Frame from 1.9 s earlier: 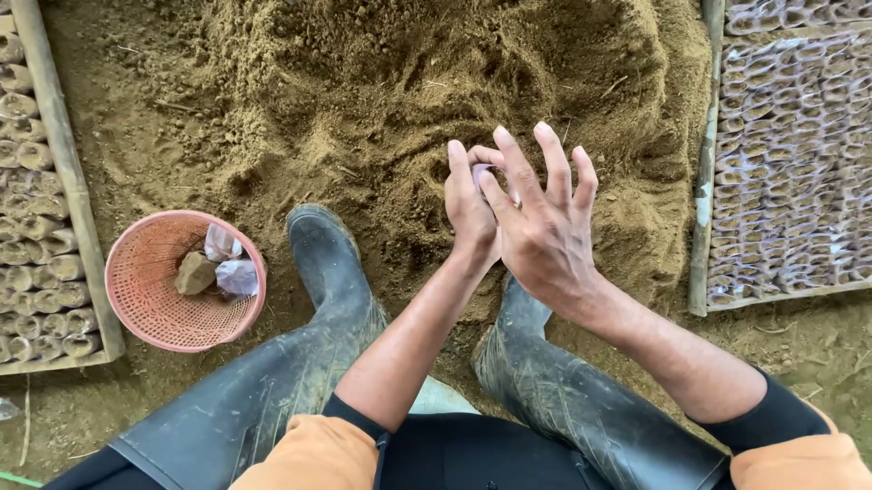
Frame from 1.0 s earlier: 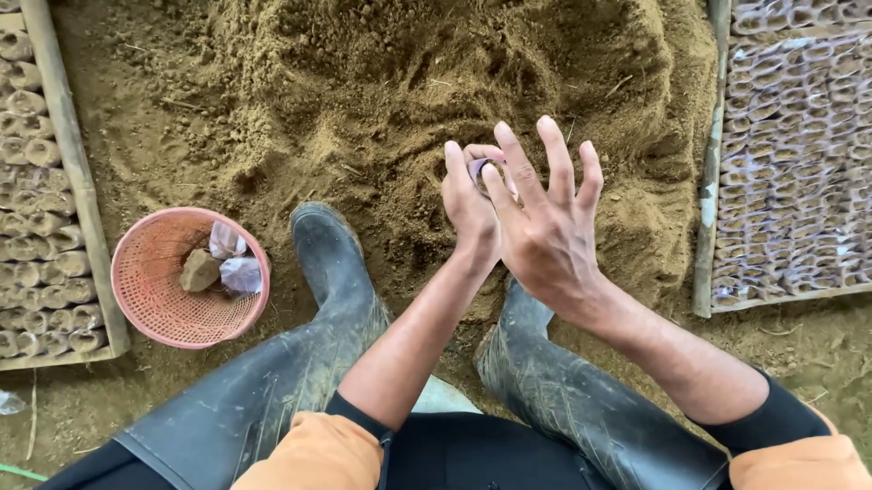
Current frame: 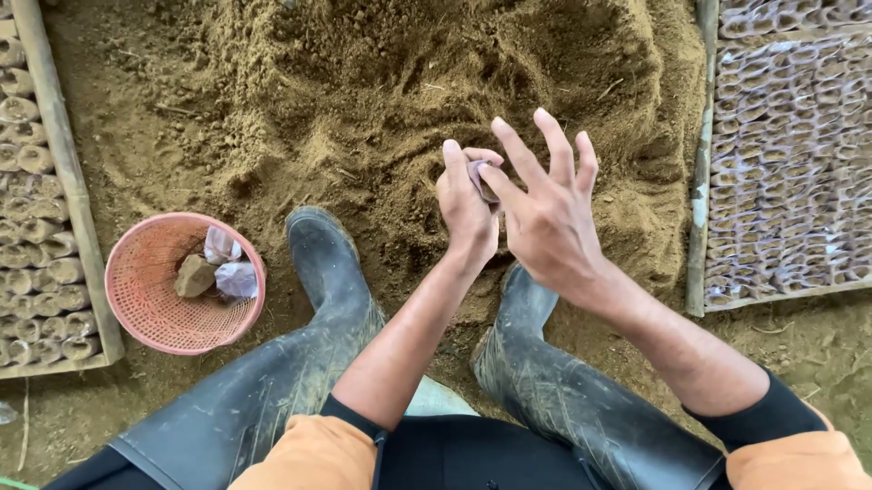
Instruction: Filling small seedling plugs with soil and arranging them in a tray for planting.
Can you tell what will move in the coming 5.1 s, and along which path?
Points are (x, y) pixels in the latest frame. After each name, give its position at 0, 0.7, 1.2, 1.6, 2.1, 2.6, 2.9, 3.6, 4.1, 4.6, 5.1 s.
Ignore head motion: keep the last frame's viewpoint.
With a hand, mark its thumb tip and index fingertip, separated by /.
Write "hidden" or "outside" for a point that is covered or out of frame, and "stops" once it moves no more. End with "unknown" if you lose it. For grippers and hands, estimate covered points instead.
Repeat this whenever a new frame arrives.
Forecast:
soil-filled purple plastic seedling plug: (485, 180) (483, 180) (479, 178) (476, 176) (477, 178) (483, 180) (486, 186) (386, 150) (412, 158) (437, 171) (459, 170)
left hand: (445, 145)/(496, 162) (446, 149)/(495, 161) (432, 148)/(484, 160) (434, 142)/(488, 154) (441, 148)/(491, 158) (451, 158)/(496, 164) (448, 162)/(495, 168) (341, 130)/(385, 129) (371, 131)/(414, 135) (403, 146)/(439, 148) (425, 146)/(460, 153)
right hand: (522, 184)/(486, 169) (518, 180)/(480, 167) (522, 183)/(479, 161) (520, 185)/(489, 178) (522, 187)/(484, 179) (523, 187)/(487, 176) (519, 187)/(489, 180) (463, 207)/(452, 181) (507, 160)/(493, 154) (518, 144)/(511, 128) (478, 157)/(460, 139)

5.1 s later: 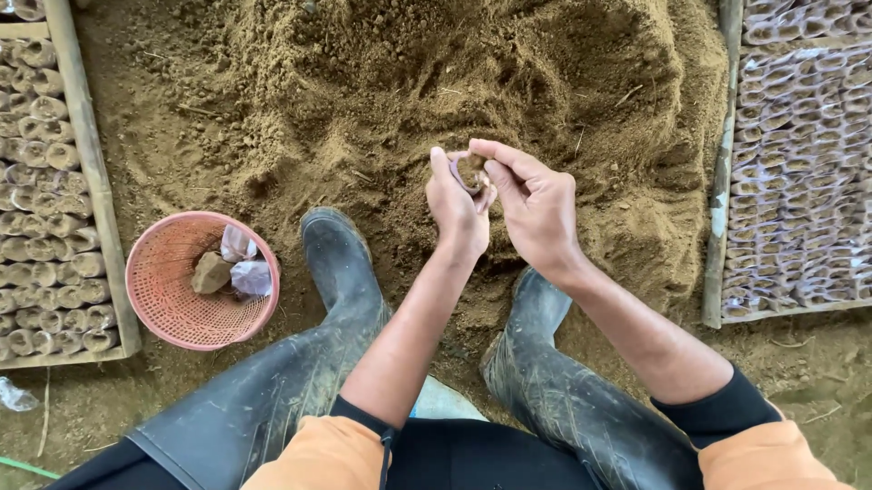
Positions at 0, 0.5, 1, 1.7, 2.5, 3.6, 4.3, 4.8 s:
soil-filled purple plastic seedling plug: (469, 174) (477, 176) (494, 207) (495, 207) (405, 154) (457, 172) stops
left hand: (435, 149)/(471, 157) (448, 143)/(485, 160) (506, 159)/(506, 191) (519, 177)/(510, 200) (375, 123)/(409, 137) (421, 143)/(456, 158) (427, 150)/(468, 160) (426, 152)/(465, 162)
right hand: (490, 162)/(472, 144) (517, 157)/(472, 152) (524, 178)/(495, 175) (529, 194)/(516, 191) (474, 206)/(465, 170) (487, 181)/(487, 119) (467, 197)/(459, 164) (473, 194)/(463, 165)

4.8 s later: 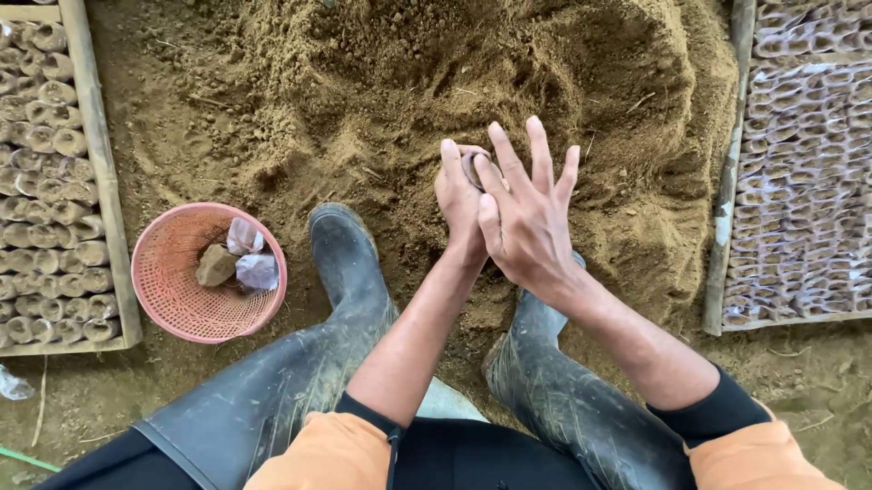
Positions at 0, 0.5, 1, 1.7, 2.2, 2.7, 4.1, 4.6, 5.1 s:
soil-filled purple plastic seedling plug: (476, 170) (465, 164) (420, 160) (443, 164) (468, 169) (470, 173) (470, 174) (467, 179) (422, 172)
left hand: (440, 149)/(479, 160) (433, 140)/(479, 153) (382, 135)/(420, 138) (408, 142)/(443, 147) (427, 141)/(467, 154) (446, 149)/(481, 162) (438, 150)/(478, 165) (427, 146)/(469, 162) (382, 142)/(420, 153)
right hand: (489, 192)/(478, 163) (490, 182)/(474, 146) (496, 204)/(484, 199) (560, 138)/(522, 131) (495, 178)/(495, 122) (456, 206)/(467, 169) (505, 192)/(471, 170) (515, 189)/(481, 158) (490, 204)/(477, 197)

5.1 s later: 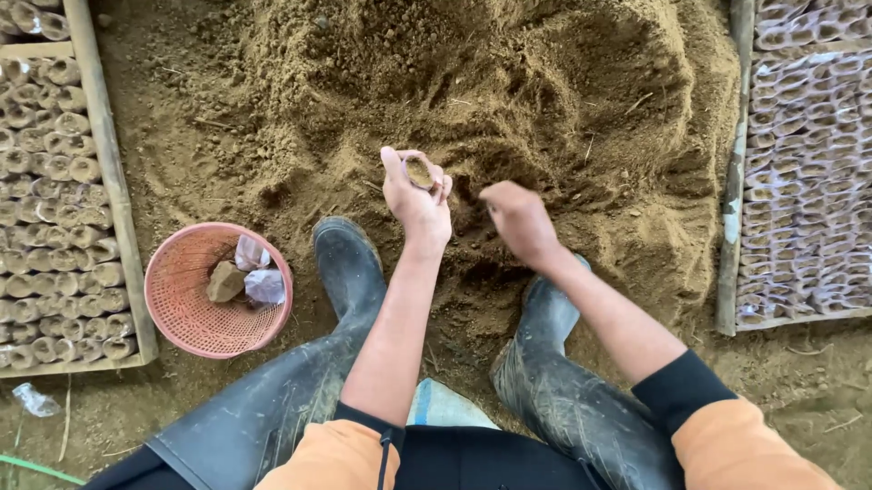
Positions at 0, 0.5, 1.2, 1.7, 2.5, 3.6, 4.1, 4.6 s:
soil-filled purple plastic seedling plug: (420, 174) (426, 174) (461, 174) (461, 174) (458, 171) (462, 175) (482, 185) (483, 197)
left hand: (379, 147)/(417, 155) (388, 148)/(424, 157) (420, 151)/(460, 161) (428, 150)/(470, 163) (425, 143)/(465, 159) (423, 153)/(466, 162) (403, 178)/(464, 146) (403, 217)/(474, 155)
right hand: (492, 203)/(478, 196) (529, 152)/(509, 149) (481, 187)/(478, 135) (455, 204)/(460, 167) (470, 189)/(466, 178) (449, 217)/(460, 171) (465, 206)/(481, 156) (481, 210)/(475, 184)

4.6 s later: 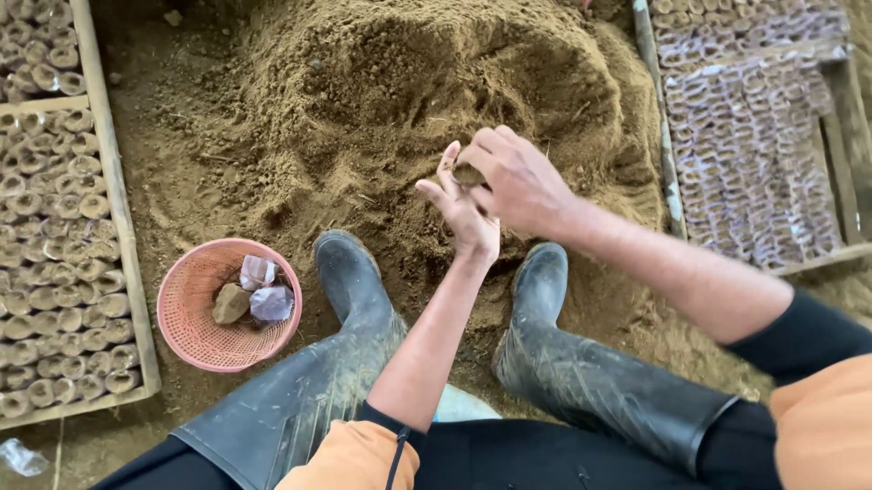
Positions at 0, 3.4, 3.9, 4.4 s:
right hand: (471, 186)/(464, 164) (868, 124)/outside (707, 145)/(726, 134) (521, 214)/(530, 176)

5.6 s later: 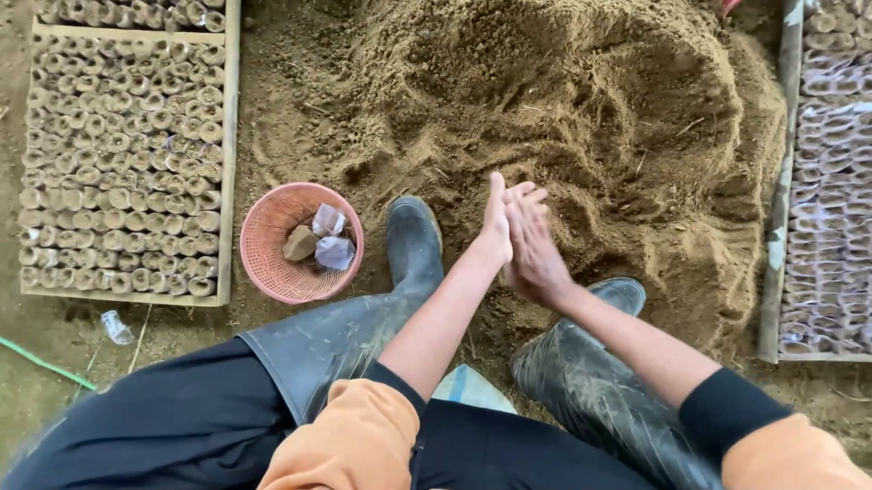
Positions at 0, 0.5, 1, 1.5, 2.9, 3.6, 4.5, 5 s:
empty translucent purple seedling bag: hidden hidden hidden hidden (293, 248) (294, 224) (569, 143) (574, 105)
brown stone: (300, 244) (300, 244) (300, 244) hidden (275, 244) (289, 229) stops
left hand: (487, 170)/(528, 183) (511, 119)/(517, 136) (364, 117)/(372, 101) (319, 263)/(303, 245) (287, 250)/(287, 250) (296, 212)/(300, 215) (561, 131)/(563, 143) (559, 111)/(563, 114)
right hand: (534, 246)/(511, 197) (514, 229)/(535, 176) (579, 189)/(570, 169) (524, 220)/(568, 175) (543, 189)/(548, 182) (545, 185)/(549, 182) (577, 149)/(574, 150) (584, 132)/(587, 115)

